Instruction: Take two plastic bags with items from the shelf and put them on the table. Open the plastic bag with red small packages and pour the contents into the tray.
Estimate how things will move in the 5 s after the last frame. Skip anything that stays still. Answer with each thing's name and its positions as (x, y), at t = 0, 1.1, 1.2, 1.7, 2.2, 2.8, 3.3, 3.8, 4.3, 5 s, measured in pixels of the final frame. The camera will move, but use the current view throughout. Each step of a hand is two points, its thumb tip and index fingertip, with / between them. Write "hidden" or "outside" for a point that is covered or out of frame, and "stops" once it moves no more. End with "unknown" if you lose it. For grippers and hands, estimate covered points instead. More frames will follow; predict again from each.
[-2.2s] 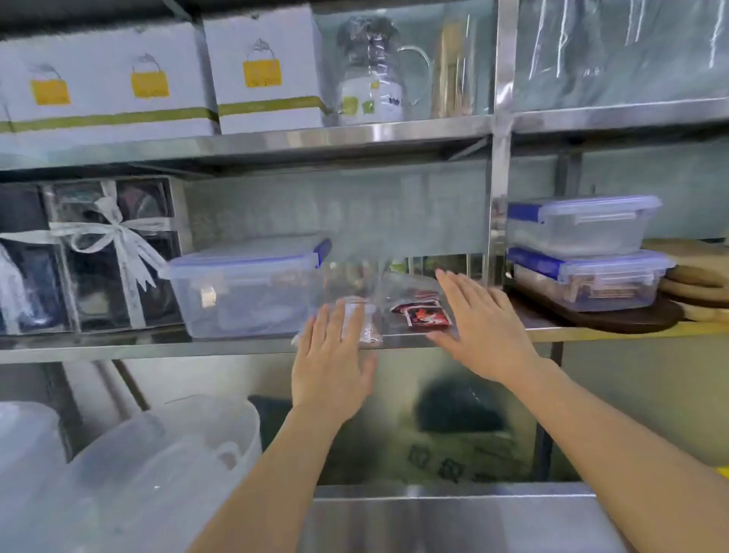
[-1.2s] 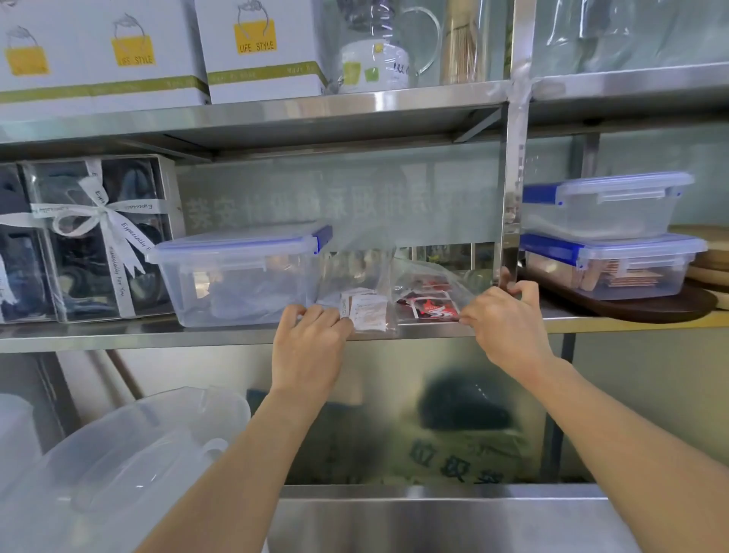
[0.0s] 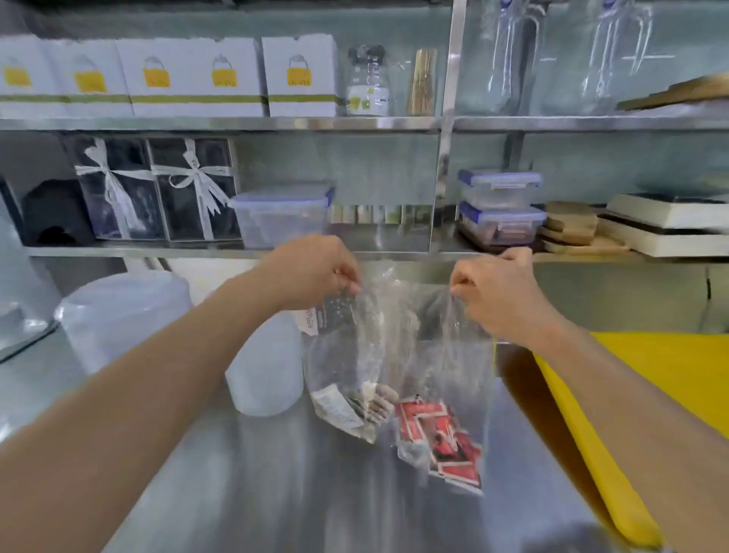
clear plastic bag: (444, 388) (448, 530) (449, 525) (451, 532) (453, 500) (469, 538) (439, 534) outside outside outside
clear plastic bag with white label: (355, 359) (352, 505) (353, 496) (348, 510) (341, 510) stops
bunch of small red packets: (439, 442) outside outside outside outside outside outside outside outside outside
bunch of small brown and white packets: (355, 408) outside outside outside (311, 548) stops
left hand: (359, 287)/(357, 290) (379, 400)/(376, 401) (382, 390)/(379, 392) (372, 409)/(372, 397) (469, 528)/(455, 478) outside outside/(434, 544) (408, 552)/(415, 551) (375, 550)/(382, 550) outside/(392, 551)
right hand: (459, 277)/(453, 289) (470, 401)/(464, 406) (467, 394)/(461, 400) (458, 419)/(454, 410) (463, 494)/(481, 449) outside/(482, 530) (434, 549)/(433, 538) outside/(597, 541) outside (569, 483)/(580, 499)

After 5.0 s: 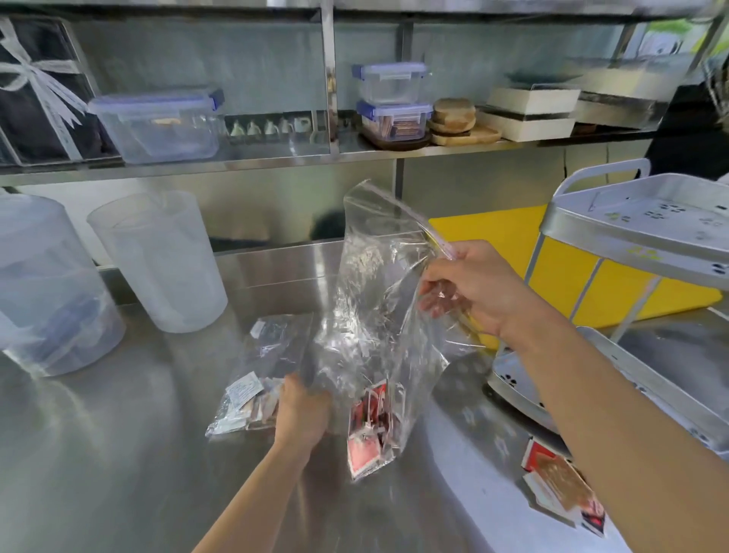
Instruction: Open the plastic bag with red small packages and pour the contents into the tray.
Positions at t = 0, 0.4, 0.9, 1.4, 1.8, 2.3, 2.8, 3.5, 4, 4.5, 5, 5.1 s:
clear plastic bag: (385, 331) (417, 305) (433, 321) (456, 194) (406, 182) (390, 115) outside outside outside outside outside outside
bunch of small red packets: (372, 428) (424, 381) (420, 424) (433, 343) (422, 329) (471, 257) outside outside outside outside outside outside
left hand: (328, 389)/(318, 383) (469, 392)/(394, 286) (428, 266)/(436, 261) (419, 164)/(431, 150) (323, 151)/(320, 140) (254, 125)/(252, 118) (394, 71)/(391, 63) (607, 151)/(612, 125) (647, 218)/(650, 219) outside outside outside
right hand: (423, 282)/(425, 284) (419, 238)/(439, 243) (467, 195)/(448, 236) (485, 285)/(481, 305) (452, 288)/(457, 285) (506, 169)/(542, 165) outside outside outside outside outside outside

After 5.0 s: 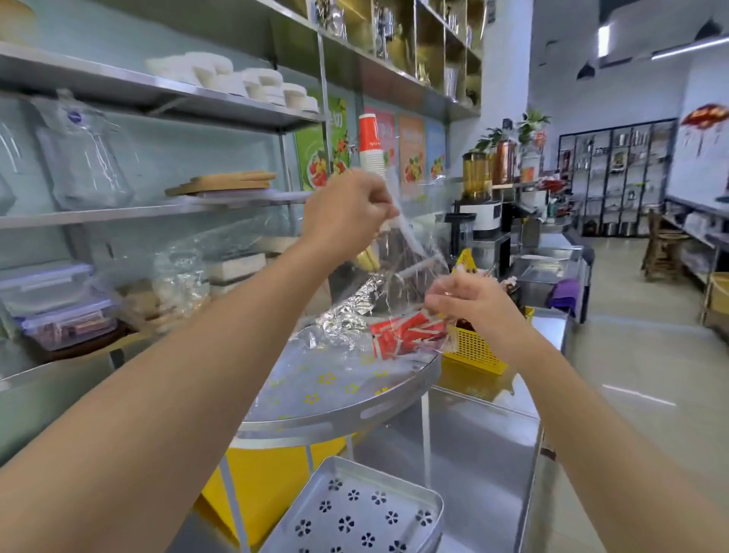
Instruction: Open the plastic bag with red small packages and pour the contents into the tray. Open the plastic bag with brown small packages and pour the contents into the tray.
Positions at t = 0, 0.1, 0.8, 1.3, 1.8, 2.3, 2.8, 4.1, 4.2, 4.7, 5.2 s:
clear plastic bag: (364, 291) (359, 295) (359, 293) (339, 288) (341, 289) (346, 279) (343, 266) (87, 391) (39, 470) outside outside
bunch of small red packets: (407, 334) (408, 336) (448, 307) (356, 343) (340, 351) (353, 348) (347, 351) (265, 447) (265, 447) (265, 447) hidden
left hand: (403, 203)/(393, 213) (396, 195)/(389, 203) (355, 207)/(353, 210) (299, 211)/(296, 219) (282, 221)/(284, 230) (299, 294)/(288, 290) (285, 278)/(278, 283) outside outside outside outside
right hand: (425, 301)/(426, 298) (435, 315)/(429, 308) (463, 275)/(458, 274) (433, 206)/(431, 201) (428, 265)/(430, 260) (409, 276)/(405, 284) (402, 300)/(406, 290) (222, 299)/(211, 302) (182, 352)/(173, 362) (159, 516)/(152, 498) outside

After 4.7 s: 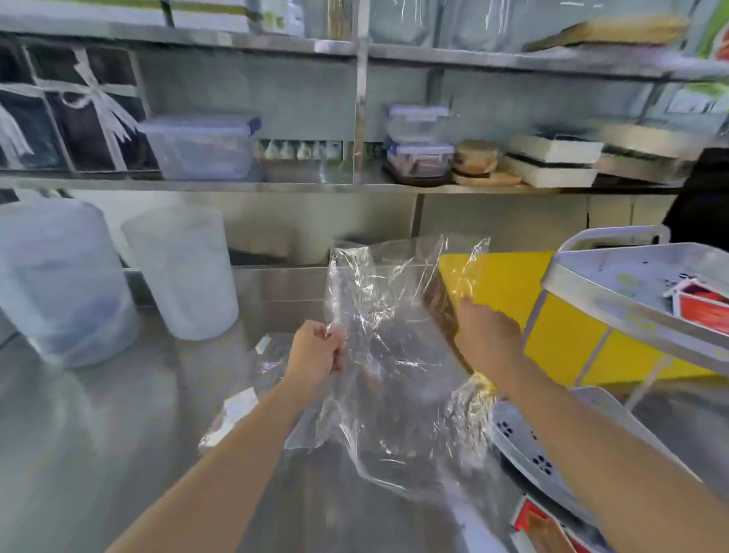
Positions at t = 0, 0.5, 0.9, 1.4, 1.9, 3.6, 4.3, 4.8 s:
clear plastic bag: (404, 365) (410, 446) (386, 439) (392, 439) stops
clear plastic bag with white label: (256, 388) (256, 388) (256, 388) (270, 372) (262, 385) (287, 394) (273, 302) (327, 192)
bunch of small brown and white packets: (230, 416) (230, 416) (230, 416) (226, 408) (196, 395) (239, 410) (249, 390) (260, 324)
left hand: (342, 333)/(332, 336) (361, 427)/(355, 404) (331, 387)/(327, 374) (278, 420)/(268, 386) (192, 381)/(199, 378) (216, 400)/(252, 417) (209, 336)/(216, 336) (238, 237)/(253, 244)
right hand: (472, 323)/(467, 309) (482, 403)/(480, 387) (395, 365)/(398, 352) (298, 427)/(302, 394) (295, 421)/(305, 396) (328, 356)/(318, 350) (334, 336)/(348, 351) (375, 350)/(376, 332)

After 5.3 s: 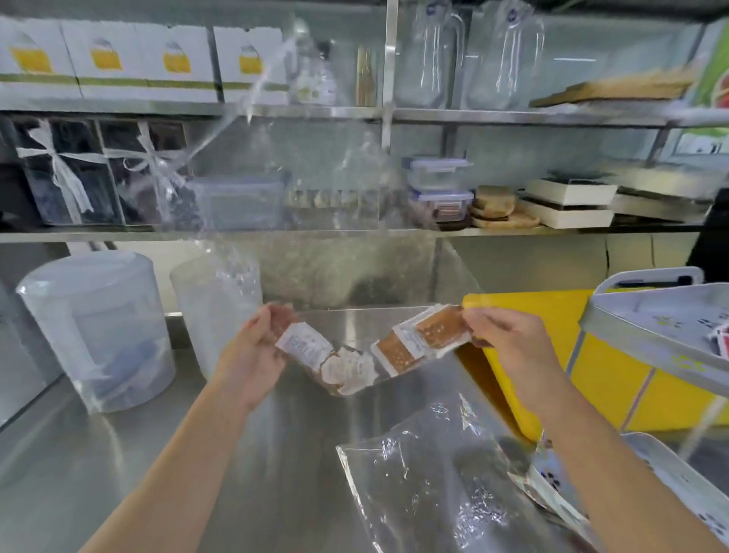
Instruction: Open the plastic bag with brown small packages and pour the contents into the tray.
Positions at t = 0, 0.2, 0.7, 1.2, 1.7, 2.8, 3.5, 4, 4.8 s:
clear plastic bag with white label: (319, 245) (325, 269) (312, 278) (307, 300) (420, 329) (614, 453) (680, 492) (679, 485) (701, 499)
bunch of small brown and white packets: (382, 351) (388, 367) (381, 384) (372, 406) (446, 437) outside outside (719, 524) (711, 505)
left hand: (269, 307)/(284, 306) (288, 328)/(301, 333) (290, 341)/(283, 334) (271, 340)/(271, 345) (462, 395)/(380, 285) (660, 480)/(617, 463) (685, 505)/outside (622, 451)/(615, 463) (689, 435)/(711, 451)
right hand: (466, 307)/(459, 309) (465, 294)/(458, 306) (475, 304)/(474, 301) (479, 306)/(475, 305) (500, 323)/(501, 322) outside outside outside/(725, 465) outside

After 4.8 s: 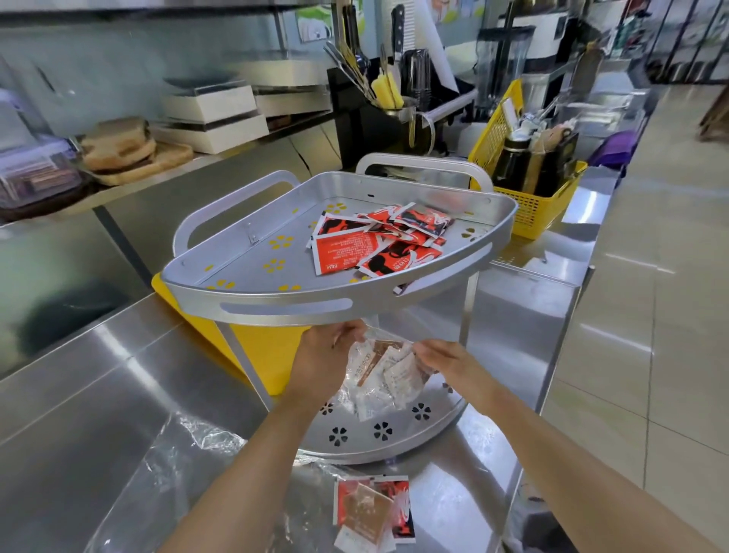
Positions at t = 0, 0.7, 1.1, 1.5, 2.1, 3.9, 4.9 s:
clear plastic bag with white label: (378, 374) (362, 345) (367, 337) (369, 339) (367, 345) (381, 349) (366, 359)
bunch of small brown and white packets: (385, 374) (388, 335) (396, 321) (397, 322) (409, 321) (404, 328) (387, 349)
left hand: (355, 327)/(367, 335) (318, 318)/(323, 317) (326, 301)/(325, 273) (315, 302)/(320, 284) (306, 318)/(324, 322) (315, 313)/(294, 309) (281, 315)/(283, 303)
right hand: (415, 348)/(405, 358) (437, 303)/(424, 302) (448, 259)/(438, 238) (447, 255)/(447, 230) (462, 250)/(460, 236) (442, 260)/(435, 258) (442, 260)/(432, 255)

